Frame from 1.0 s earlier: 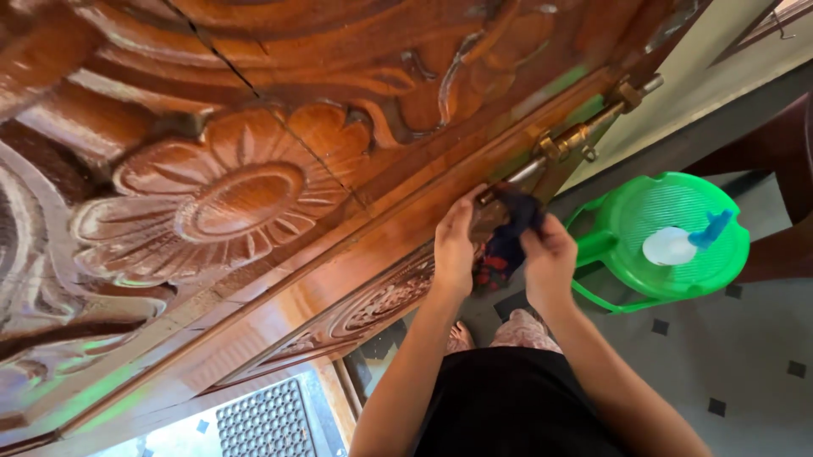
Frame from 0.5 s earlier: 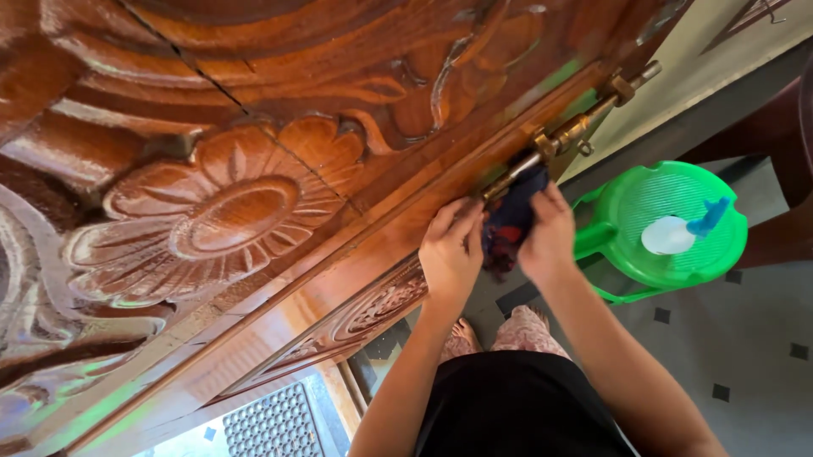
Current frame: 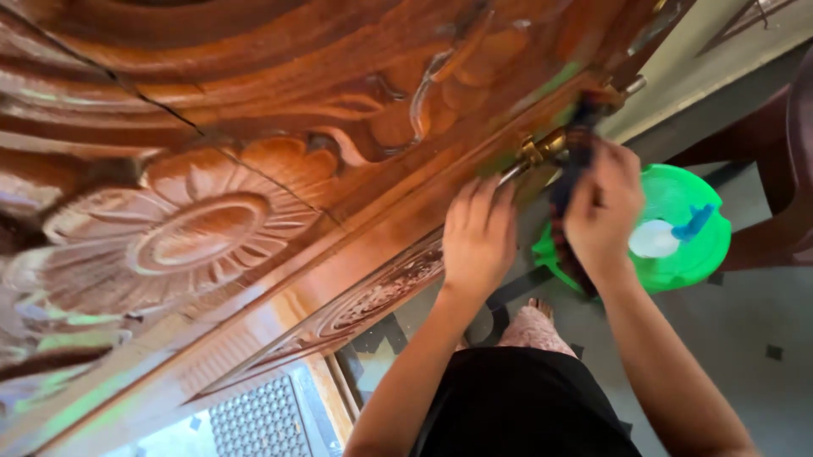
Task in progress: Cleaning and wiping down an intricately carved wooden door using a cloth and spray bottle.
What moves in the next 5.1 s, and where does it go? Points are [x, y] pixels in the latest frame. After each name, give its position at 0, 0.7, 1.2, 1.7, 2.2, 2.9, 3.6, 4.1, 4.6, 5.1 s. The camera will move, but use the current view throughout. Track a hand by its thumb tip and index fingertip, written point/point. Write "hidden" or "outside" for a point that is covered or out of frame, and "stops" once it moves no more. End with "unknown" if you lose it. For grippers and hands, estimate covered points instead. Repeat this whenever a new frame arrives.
dark blue and red cloth: [575, 171] [558, 164] [609, 130] [601, 145] [618, 199] [542, 183] [543, 185] [541, 185] [545, 178] [559, 196]
left hand: [506, 208]/[505, 184] [522, 189]/[514, 175] [591, 154]/[584, 126] [575, 158]/[568, 136] [547, 216]/[528, 206] [508, 197]/[519, 179] [502, 202]/[512, 187] [493, 200]/[504, 177] [483, 204]/[509, 174] [502, 201]/[519, 174]
right hand: [591, 167]/[586, 137] [549, 170]/[530, 152] [632, 105]/[623, 85] [633, 121]/[618, 111] [629, 179]/[626, 170] [546, 186]/[533, 173] [544, 178]/[537, 167] [552, 178]/[545, 168] [552, 172]/[551, 172] [563, 192]/[554, 188]

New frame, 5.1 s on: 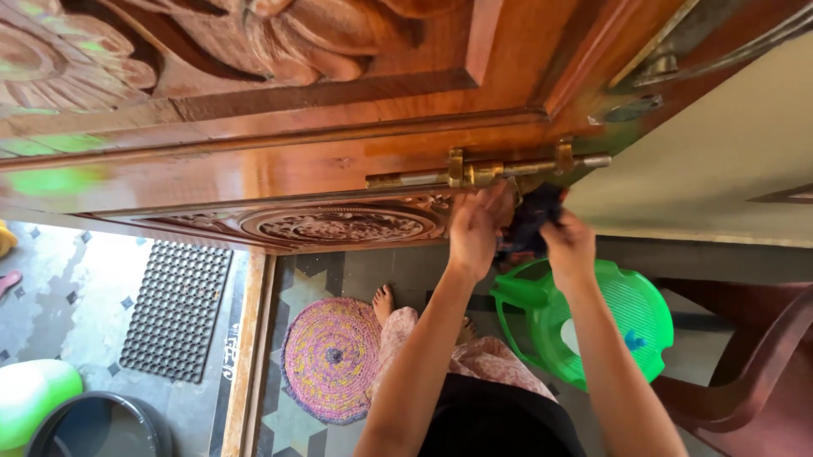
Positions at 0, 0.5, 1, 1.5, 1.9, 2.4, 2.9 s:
dark blue and red cloth: [530, 222] [489, 225] [515, 205] [526, 218] [596, 210] [566, 192] [589, 188]
left hand: [475, 192]/[505, 179] [472, 208]/[467, 207] [507, 200]/[502, 184] [518, 223]/[514, 217] [524, 185]/[516, 179] [539, 171]/[529, 173] [523, 178]/[515, 182]
right hand: [535, 220]/[529, 212] [543, 200]/[544, 174] [530, 197]/[525, 190] [524, 245]/[542, 212] [612, 184]/[634, 178] [576, 177]/[591, 174] [603, 181]/[612, 173]

